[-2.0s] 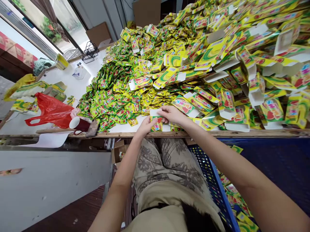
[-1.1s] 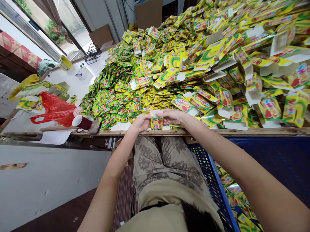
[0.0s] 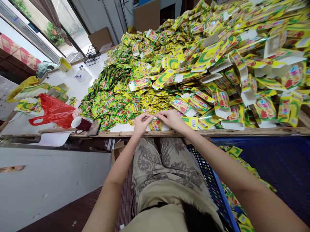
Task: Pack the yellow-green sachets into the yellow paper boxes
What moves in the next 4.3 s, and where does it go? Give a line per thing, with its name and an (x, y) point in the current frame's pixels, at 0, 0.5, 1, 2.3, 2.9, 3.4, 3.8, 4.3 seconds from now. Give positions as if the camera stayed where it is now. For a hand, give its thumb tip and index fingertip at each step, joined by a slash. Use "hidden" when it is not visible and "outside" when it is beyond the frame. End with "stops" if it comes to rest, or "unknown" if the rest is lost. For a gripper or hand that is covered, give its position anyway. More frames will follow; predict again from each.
left hand: (154, 117)/(153, 118) (152, 119)/(154, 117) (153, 122)/(153, 120) (142, 116)/(142, 115) (154, 123)/(150, 118) (142, 115)/(136, 110) (148, 112)/(150, 108) (158, 105)/(157, 107)
right hand: (156, 116)/(155, 119) (158, 119)/(153, 117) (158, 124)/(154, 118) unknown

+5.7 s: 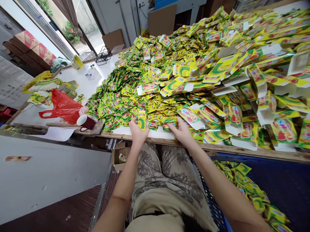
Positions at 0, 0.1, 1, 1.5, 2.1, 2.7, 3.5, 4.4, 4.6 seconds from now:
yellow paper box: (142, 119) (146, 122) (155, 140) (158, 140) (158, 142) (156, 142) (162, 128) (162, 129) (161, 130)
bunch of yellow-green sachets: (169, 122) (174, 121) (169, 132) (169, 133) hidden hidden hidden hidden hidden
left hand: (149, 127)/(138, 119) (150, 129)/(143, 121) (150, 137)/(147, 136) (153, 137)/(151, 136) (156, 138)/(153, 136) (157, 139)/(151, 137) (165, 128)/(157, 119) (161, 123)/(158, 118) (161, 126)/(160, 124)
right hand: (168, 123)/(169, 120) (171, 121)/(172, 117) (163, 135)/(166, 133) (166, 139)/(169, 138) (167, 143)/(170, 140) (164, 143)/(160, 138) (167, 126)/(158, 123) (165, 123)/(164, 121) (165, 127)/(162, 125)

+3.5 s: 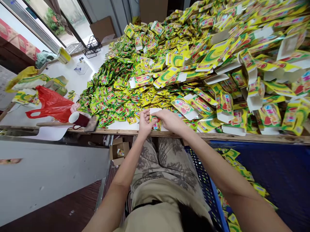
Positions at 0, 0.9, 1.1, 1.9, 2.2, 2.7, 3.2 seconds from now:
yellow paper box: (155, 121) (155, 122) (155, 123) (155, 123) (155, 123) (214, 150) hidden
left hand: (159, 121)/(151, 112) (154, 116)/(151, 111) (154, 119)/(154, 117) (154, 122)/(153, 118) (154, 122)/(153, 120) (139, 120)/(139, 117) (144, 123)/(141, 121)
right hand: (161, 119)/(151, 116) (158, 116)/(158, 114) (158, 119)/(156, 118) (158, 121)/(156, 118) (159, 122)/(156, 121) (196, 131)/(193, 131) (165, 124)/(163, 119)

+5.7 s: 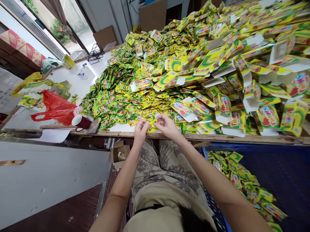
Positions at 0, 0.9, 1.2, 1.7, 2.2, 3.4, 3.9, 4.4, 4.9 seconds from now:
yellow paper box: (184, 111) (184, 111) (185, 111) (175, 114) (157, 120) (154, 122) (151, 122) (152, 126) (151, 125)
bunch of yellow-green sachets: (152, 124) (164, 123) (169, 125) (168, 128) (172, 128) (165, 118) (162, 119) hidden hidden
left hand: (148, 121)/(149, 123) (157, 125)/(155, 112) (175, 108)/(188, 99) (170, 118)/(171, 106) (159, 128)/(154, 117) (151, 122)/(148, 119) (149, 122)/(146, 119) stops
right hand: (153, 125)/(156, 121) (163, 123)/(164, 124) (169, 126)/(170, 124) (168, 126)/(169, 124) (166, 110)/(175, 108) (160, 122)/(162, 118) (158, 122)/(164, 119) (159, 125)/(165, 123) (159, 123)/(163, 123)

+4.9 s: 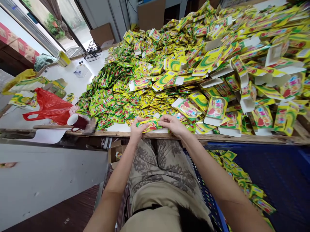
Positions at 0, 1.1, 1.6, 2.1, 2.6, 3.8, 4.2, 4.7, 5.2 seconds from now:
yellow paper box: (150, 125) (149, 125) (150, 125) (149, 126) (150, 127) (150, 127) (149, 126) (151, 120) (154, 121)
left hand: (149, 124)/(145, 121) (149, 124)/(145, 121) (151, 126)/(146, 122) (149, 125)/(146, 121) (150, 126)/(147, 123) (150, 126)/(146, 123) (152, 128)/(147, 121) (154, 125)/(149, 117) (161, 127)/(154, 127)
right hand: (158, 123)/(161, 123) (157, 126)/(158, 125) (153, 130)/(153, 131) (156, 126)/(156, 125) (157, 128)/(157, 128) (158, 124)/(162, 127) (157, 124)/(160, 130) (159, 116)/(162, 122) (158, 115)/(159, 119)

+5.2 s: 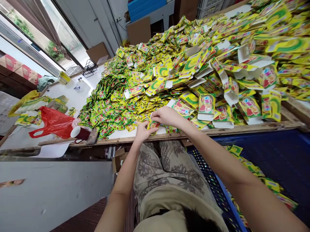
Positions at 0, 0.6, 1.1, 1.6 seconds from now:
left hand: (158, 129)/(152, 129) (160, 126)/(155, 125) (157, 122)/(157, 121) (151, 119)/(151, 117)

